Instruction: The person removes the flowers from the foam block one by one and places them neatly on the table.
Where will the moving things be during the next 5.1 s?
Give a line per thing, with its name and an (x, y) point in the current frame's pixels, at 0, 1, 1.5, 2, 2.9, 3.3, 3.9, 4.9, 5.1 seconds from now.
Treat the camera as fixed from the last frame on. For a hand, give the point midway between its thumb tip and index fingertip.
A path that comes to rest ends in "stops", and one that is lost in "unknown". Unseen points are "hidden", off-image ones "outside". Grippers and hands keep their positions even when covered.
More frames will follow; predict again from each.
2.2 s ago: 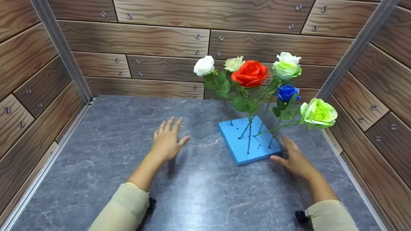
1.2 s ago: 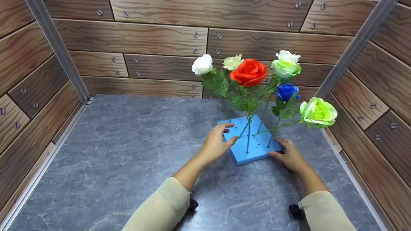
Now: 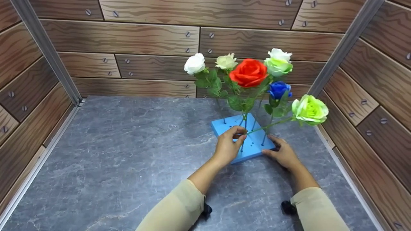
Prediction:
red rose: (247, 103) (244, 91) (233, 90) (227, 92) (202, 93) (193, 96) (185, 101) (183, 113) (186, 114)
left hand: (252, 136) (249, 130) (241, 130) (235, 132) (217, 130) (208, 131) (200, 134) (196, 141) (198, 141)

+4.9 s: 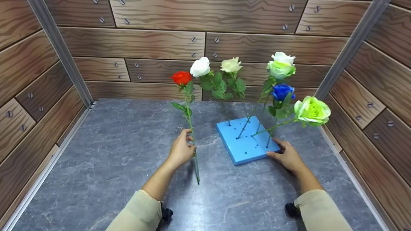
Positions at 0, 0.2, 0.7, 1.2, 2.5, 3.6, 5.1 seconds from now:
red rose: (189, 114) (192, 116) (198, 121) (206, 126) (209, 132) stops
left hand: (201, 142) (203, 143) (207, 145) (212, 147) (215, 150) (221, 150) (247, 136)

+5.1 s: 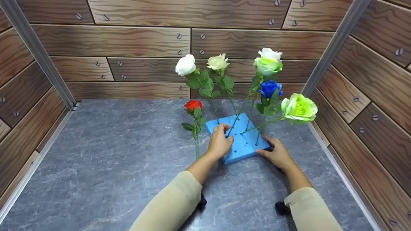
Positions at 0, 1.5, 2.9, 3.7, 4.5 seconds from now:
small pale green rose: (251, 93) (251, 94) (240, 86) (232, 84) (215, 87)
left hand: (237, 134) (238, 130) (236, 124) (232, 125) (218, 127)

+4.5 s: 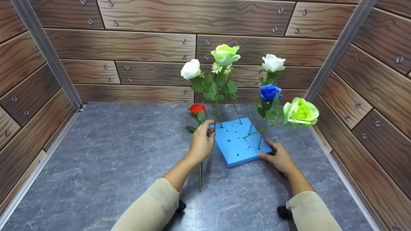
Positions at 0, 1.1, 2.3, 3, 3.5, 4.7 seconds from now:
small pale green rose: (218, 91) (195, 97) (173, 99) (168, 111) (173, 121) (176, 138)
left hand: (221, 131) (203, 136) (187, 139) (182, 145) (183, 152) (184, 163)

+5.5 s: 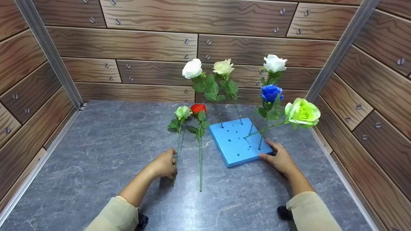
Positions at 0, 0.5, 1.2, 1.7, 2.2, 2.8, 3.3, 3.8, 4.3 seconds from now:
left hand: (183, 165) (184, 165) (194, 155) (202, 146) (217, 143) (234, 142) (250, 140) (257, 140) (263, 138)

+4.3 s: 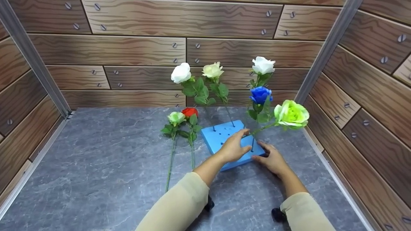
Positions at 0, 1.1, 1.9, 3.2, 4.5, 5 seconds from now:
large lime green rose: (275, 124) (257, 130) (249, 116) (235, 104) (217, 105) (211, 107)
left hand: (255, 140) (251, 139) (250, 134) (235, 133) (221, 136) (215, 138)

